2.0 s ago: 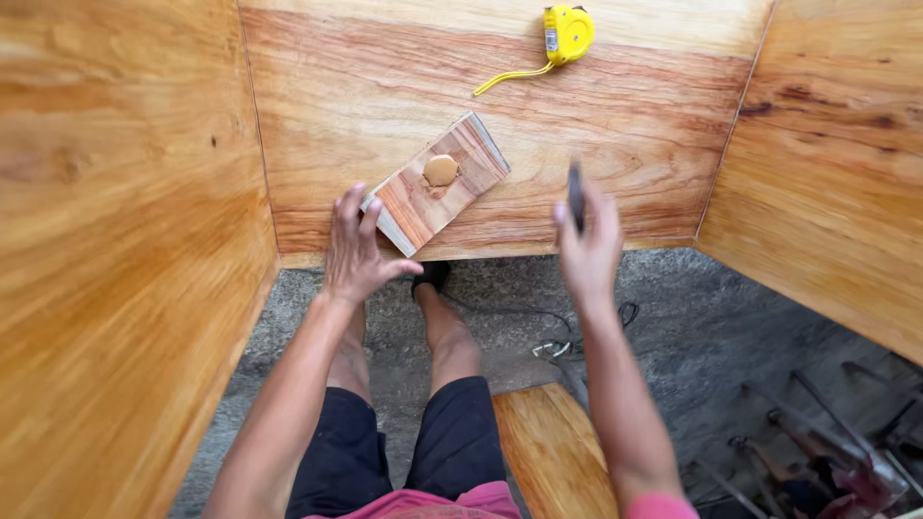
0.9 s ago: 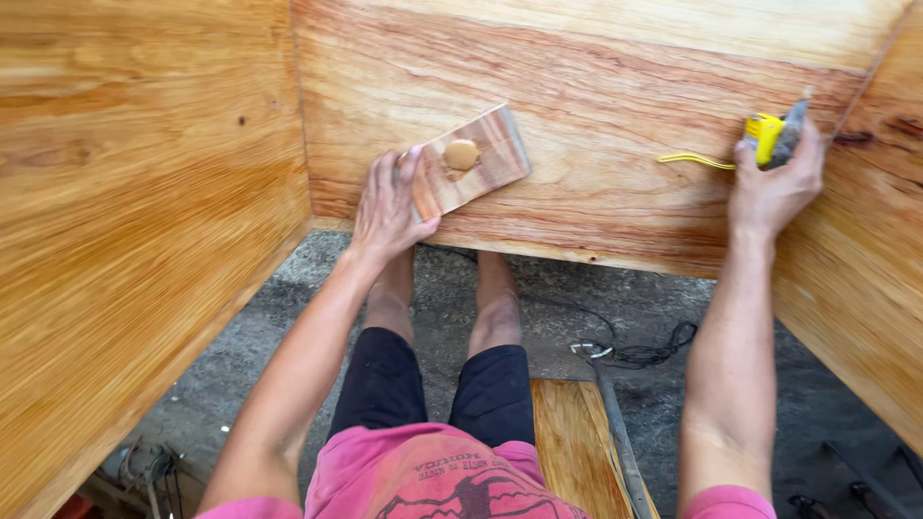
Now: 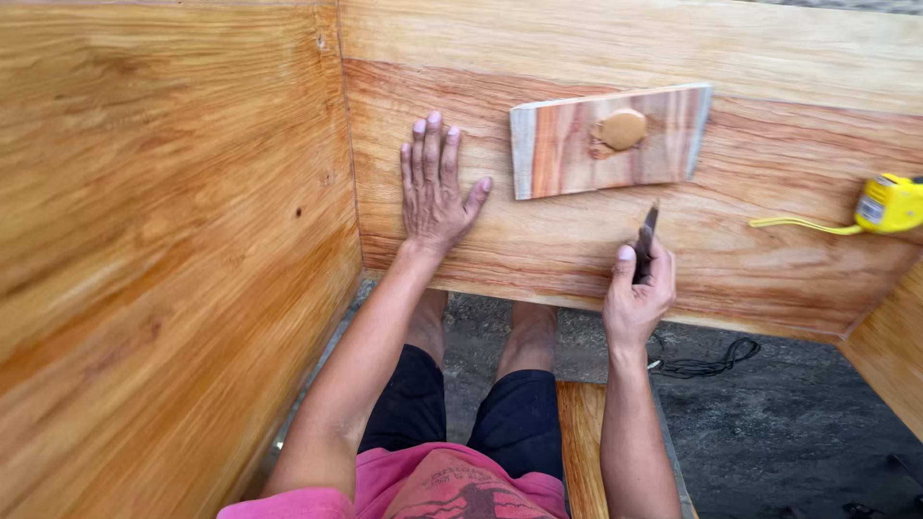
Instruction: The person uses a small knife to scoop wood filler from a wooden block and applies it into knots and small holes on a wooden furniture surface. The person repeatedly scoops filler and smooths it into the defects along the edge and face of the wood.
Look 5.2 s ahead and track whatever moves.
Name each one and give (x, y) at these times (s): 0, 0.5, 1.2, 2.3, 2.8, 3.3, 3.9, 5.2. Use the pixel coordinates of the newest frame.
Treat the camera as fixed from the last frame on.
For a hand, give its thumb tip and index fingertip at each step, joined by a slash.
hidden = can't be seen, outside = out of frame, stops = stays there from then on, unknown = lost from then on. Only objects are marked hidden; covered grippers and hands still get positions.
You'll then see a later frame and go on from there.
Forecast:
small knife with dark handle: (646, 241) (667, 237) (656, 236) (635, 189) (553, 155) (396, 42) (376, 51) (390, 30)
left hand: (490, 181)/(452, 130) (512, 175)/(469, 121) (511, 174)/(470, 121) (527, 203)/(505, 123) (549, 236)/(551, 150) (520, 214)/(488, 158) (522, 208)/(487, 156) (515, 225)/(484, 170)
right hand: (625, 249)/(639, 234) (637, 243)/(657, 232) (636, 254)/(659, 232) (636, 213)/(641, 186) (557, 175)/(552, 146) (401, 56)/(395, 28) (384, 81)/(377, 53) (408, 52)/(389, 17)

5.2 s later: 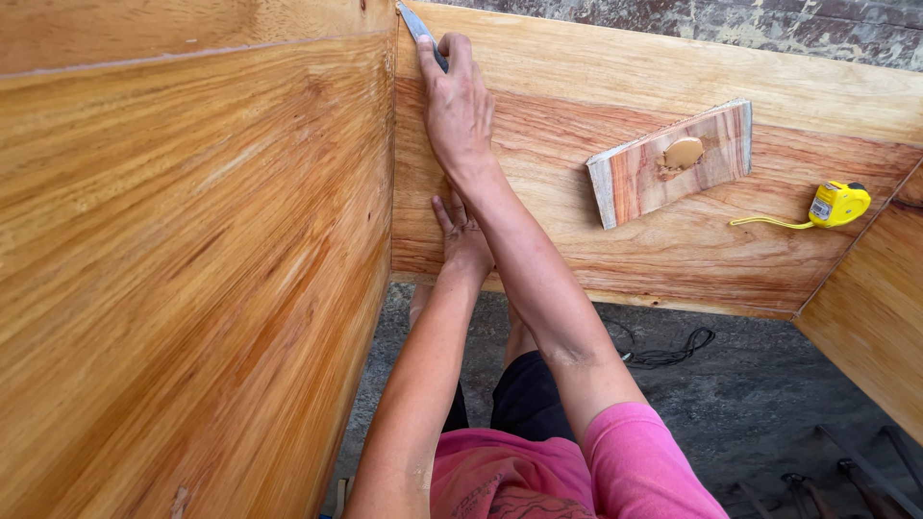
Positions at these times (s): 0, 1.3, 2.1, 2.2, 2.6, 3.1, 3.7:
small knife with dark handle: (427, 42) (418, 35) (418, 59) (418, 43) (424, 37) (423, 56) (412, 59)
left hand: (516, 236)/(491, 180) (527, 201)/(485, 157) (524, 191)/(478, 151) (522, 190)/(475, 153) (530, 206)/(512, 159) (515, 158)/(480, 141) (525, 196)/(485, 155)
right hand: (440, 65)/(428, 30) (414, 64)/(414, 38) (416, 86)/(414, 63) (418, 76)/(419, 47) (423, 70)/(425, 40) (428, 92)/(424, 58) (412, 94)/(408, 67)

